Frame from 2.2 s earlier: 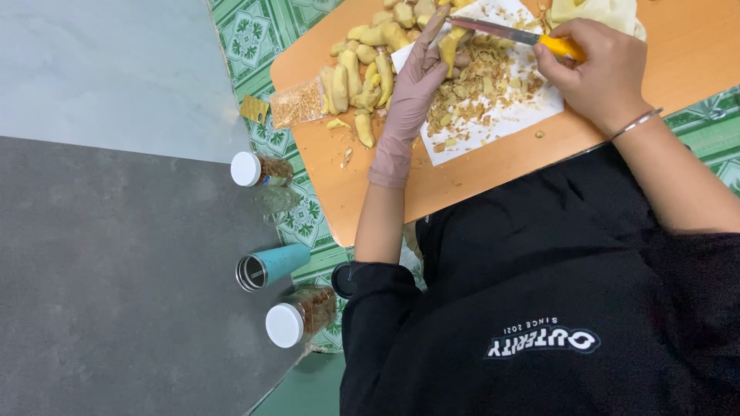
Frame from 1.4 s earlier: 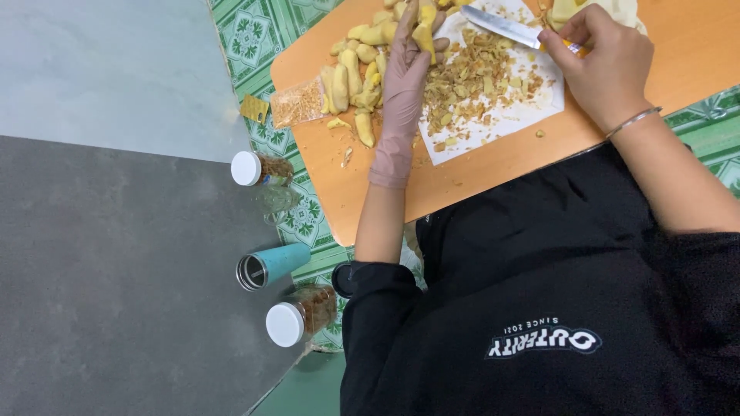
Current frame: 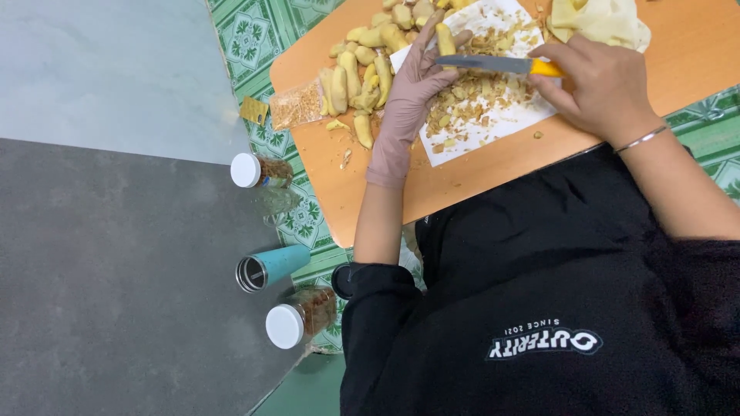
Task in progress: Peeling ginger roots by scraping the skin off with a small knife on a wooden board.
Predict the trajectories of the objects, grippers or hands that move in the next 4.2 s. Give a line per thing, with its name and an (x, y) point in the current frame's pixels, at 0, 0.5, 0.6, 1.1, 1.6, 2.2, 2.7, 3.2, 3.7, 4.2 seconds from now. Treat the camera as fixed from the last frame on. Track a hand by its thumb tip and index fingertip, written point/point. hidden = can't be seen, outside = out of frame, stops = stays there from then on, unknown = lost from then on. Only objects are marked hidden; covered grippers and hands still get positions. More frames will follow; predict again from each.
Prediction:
branched piece of ginger: (446, 45) (447, 46) (446, 46) (446, 47) (448, 62) (448, 52) (449, 55) (451, 57) stops
left hand: (457, 80)/(435, 13) (455, 73)/(438, 18) (455, 73)/(440, 18) (454, 72)/(442, 20) (453, 67)/(446, 25) (438, 55)/(442, 17) (440, 61)/(449, 25) (440, 63)/(451, 22) (441, 65)/(457, 24) (454, 74)/(460, 28)
right hand: (534, 70)/(540, 50) (533, 69)/(549, 57) (535, 69)/(548, 57) (530, 73)/(549, 56) (534, 68)/(548, 53) (538, 69)/(552, 59) (535, 70)/(551, 56) (543, 73)/(554, 68) (541, 76)/(556, 66) (544, 70)/(558, 60)

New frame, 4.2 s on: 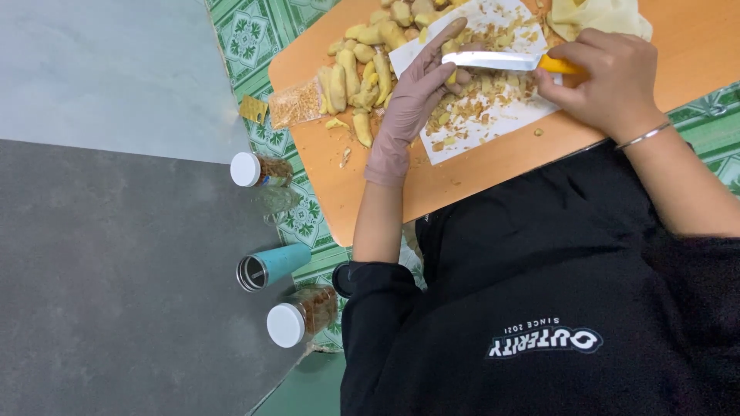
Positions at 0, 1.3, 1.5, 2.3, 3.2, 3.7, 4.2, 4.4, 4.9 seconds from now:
left hand: (452, 71)/(457, 24) (459, 77)/(451, 16) (456, 74)/(453, 21) (453, 65)/(456, 29) (465, 82)/(459, 20) (463, 77)/(460, 25) (466, 82)/(459, 21) (467, 77)/(463, 26) (461, 66)/(462, 35)

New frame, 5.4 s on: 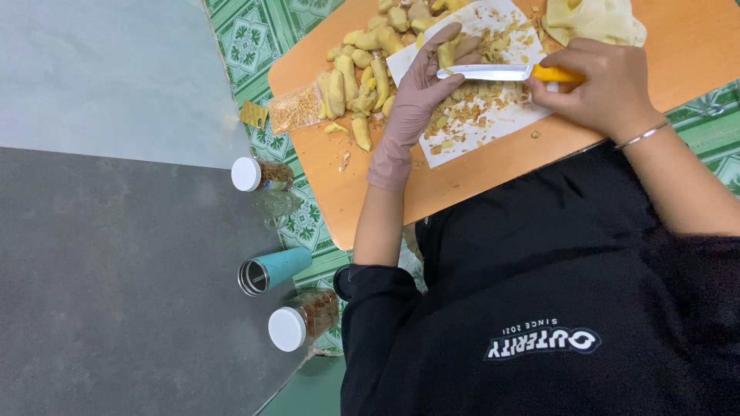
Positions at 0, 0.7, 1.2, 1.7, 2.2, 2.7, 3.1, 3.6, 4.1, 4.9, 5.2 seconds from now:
knife with yellow handle: (512, 73) (515, 56) (512, 61) (516, 54) (519, 55) (519, 71) (522, 55) (516, 70) (512, 68) (545, 12) (525, 21)
branched piece of ginger: (446, 54) (445, 58) (447, 47) (448, 44) (452, 58) (448, 47) (450, 57) (455, 51) (448, 48) (415, 33) (402, 34)
left hand: (462, 85)/(454, 28) (457, 74)/(452, 34) (459, 77)/(450, 28) (465, 76)/(460, 26) (466, 79)/(465, 24) (458, 85)/(447, 17) (461, 84)/(458, 26) (467, 84)/(465, 30) (469, 78)/(456, 25) (429, 57)/(415, 4) (414, 60)/(400, 4)
right hand: (532, 79)/(551, 66) (536, 67)/(551, 54) (535, 67)/(551, 56) (541, 67)/(553, 57) (543, 67)/(557, 53) (545, 75)/(555, 66) (547, 65)/(557, 53) (539, 74)/(552, 66) (539, 78)/(549, 64) (562, 38)/(581, 13) (556, 48)/(573, 21)

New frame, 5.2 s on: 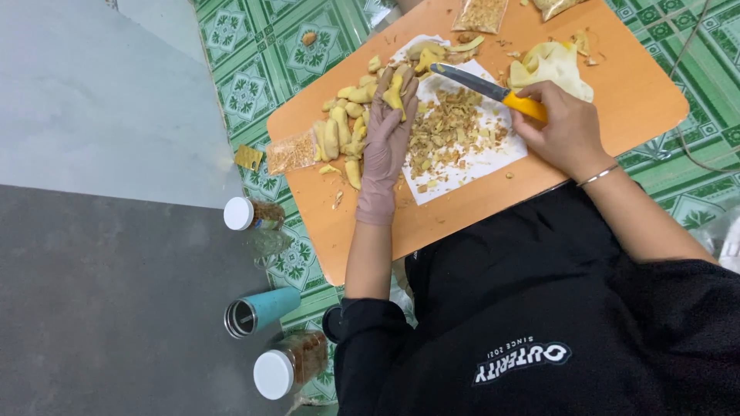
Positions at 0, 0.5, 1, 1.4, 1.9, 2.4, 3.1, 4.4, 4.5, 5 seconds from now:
knife with yellow handle: (491, 90) (493, 81) (473, 100) (494, 103) (521, 95) (517, 93) (513, 89) (489, 92) (498, 74) (520, 76)
right hand: (517, 112)/(528, 92) (517, 97)/(519, 90) (499, 110)/(493, 103) (521, 110)/(519, 105) (545, 107)/(549, 92) (537, 111)/(557, 97) (541, 109)/(544, 94) (519, 115)/(510, 91) (526, 105)/(520, 76) (545, 109)/(540, 82)

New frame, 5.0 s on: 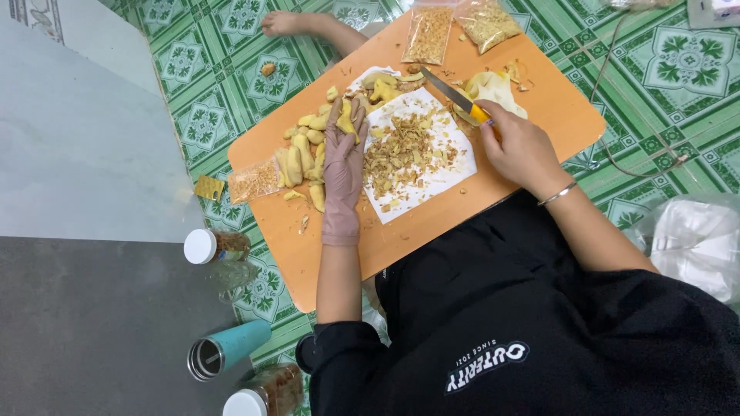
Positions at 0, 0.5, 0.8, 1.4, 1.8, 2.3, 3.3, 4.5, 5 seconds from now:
knife with yellow handle: (462, 102) (503, 70) (496, 74) (497, 72) (486, 76) (486, 76) (484, 77) (489, 89) (493, 87)
left hand: (357, 132)/(337, 99) (357, 132)/(339, 100) (356, 133)/(337, 100) (354, 130)/(332, 99) (357, 132)/(337, 101) (354, 133)/(346, 102) (335, 133)/(343, 107) stops
right hand: (485, 129)/(480, 106) (506, 109)/(497, 101) (496, 111)/(491, 102) (493, 109)/(489, 98) (487, 110)/(482, 101) (487, 110)/(482, 100) (488, 111)/(482, 101) (495, 117)/(496, 101) (500, 120)/(499, 103)

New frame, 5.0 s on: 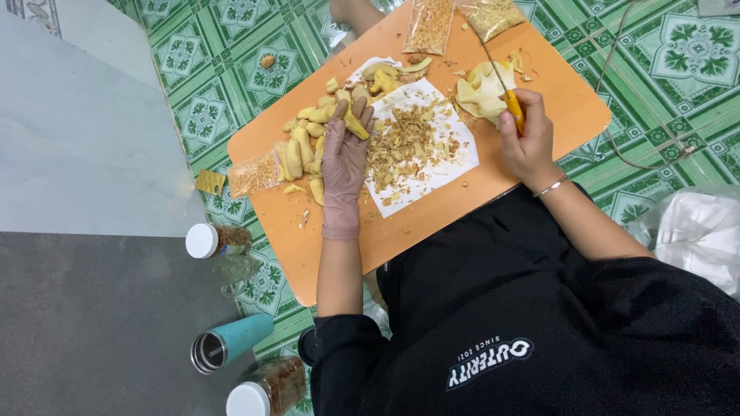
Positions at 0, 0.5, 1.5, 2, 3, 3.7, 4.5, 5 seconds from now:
knife with yellow handle: (501, 80) (477, 93) (515, 69) (462, 102) (485, 74) (507, 73) (497, 83) (437, 134)
branched piece of ginger: (353, 120) (348, 122) (343, 136) (344, 139) (347, 136) (351, 141) (371, 131) (382, 129)
left hand: (336, 125)/(341, 100) (339, 126)/(324, 96) (337, 141)/(348, 110) (335, 142)/(346, 118) (339, 134)/(342, 104) (345, 133)/(354, 100) (370, 144)/(370, 99) (383, 140)/(374, 95)
right hand: (508, 114)/(507, 97) (491, 116)/(491, 104) (503, 110)/(495, 106) (477, 125)/(475, 120) (493, 112)/(486, 115) (507, 109)/(497, 102) (499, 112)/(497, 98) (463, 144)/(465, 130)

